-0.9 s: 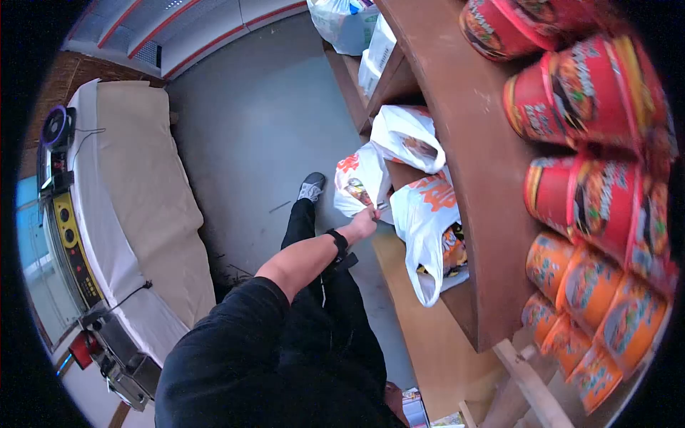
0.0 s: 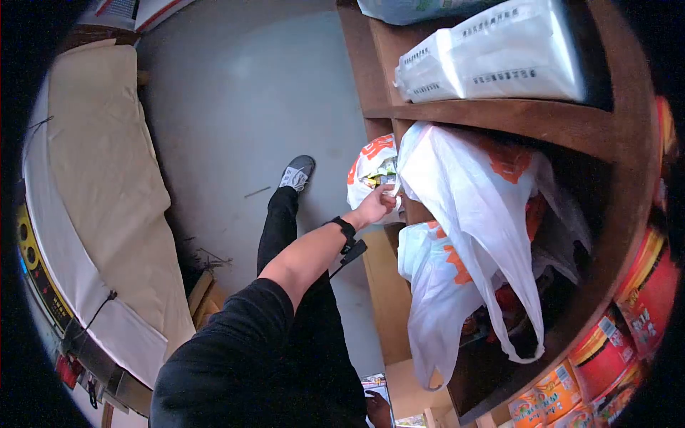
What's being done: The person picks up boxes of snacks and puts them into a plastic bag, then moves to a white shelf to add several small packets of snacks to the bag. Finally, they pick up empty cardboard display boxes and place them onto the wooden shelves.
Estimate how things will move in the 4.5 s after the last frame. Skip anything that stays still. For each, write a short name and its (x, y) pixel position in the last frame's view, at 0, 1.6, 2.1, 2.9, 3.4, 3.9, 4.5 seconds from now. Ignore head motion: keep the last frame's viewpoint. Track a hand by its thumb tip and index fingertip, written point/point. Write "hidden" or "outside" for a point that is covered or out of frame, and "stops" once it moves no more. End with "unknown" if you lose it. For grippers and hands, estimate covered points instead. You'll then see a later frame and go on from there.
white plastic bag with orange print, filled with snacks: (374, 175) (386, 192) hidden hidden hidden hidden hidden
yellow-green cardboard display box: hidden hidden (428, 414) (428, 414) (428, 414) (429, 414) outside
left hand: (388, 209)/(395, 193) (171, 219)/(175, 220) (200, 154)/(202, 144) (395, 416)/(399, 410) outside/(411, 422) (427, 413)/(426, 410) outside
right hand: (365, 401)/(366, 391) (401, 400)/(394, 395) (370, 379)/(369, 372) (278, 383)/(276, 381) (296, 409)/(295, 406) (336, 426)/(335, 424) outside

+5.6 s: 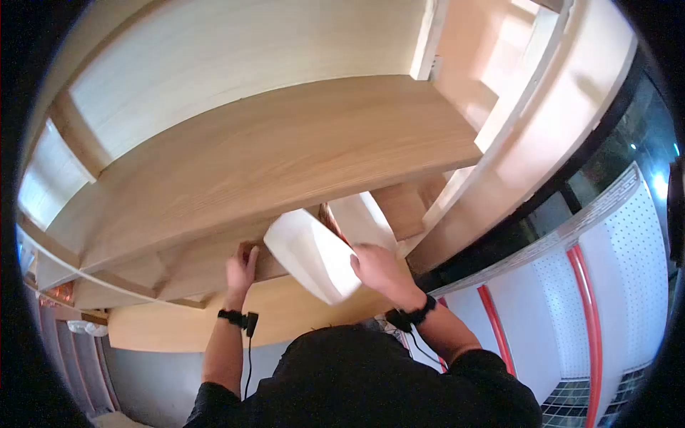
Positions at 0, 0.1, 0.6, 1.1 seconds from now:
yellow-green cardboard display box: (312, 255) (334, 274) (526, 246) (374, 80)
red cardboard display box: (361, 223) (375, 230) (502, 144) (430, 76)
right hand: (354, 257)/(357, 255) (377, 273)/(381, 270) (501, 250)/(491, 236) (405, 102)/(413, 102)

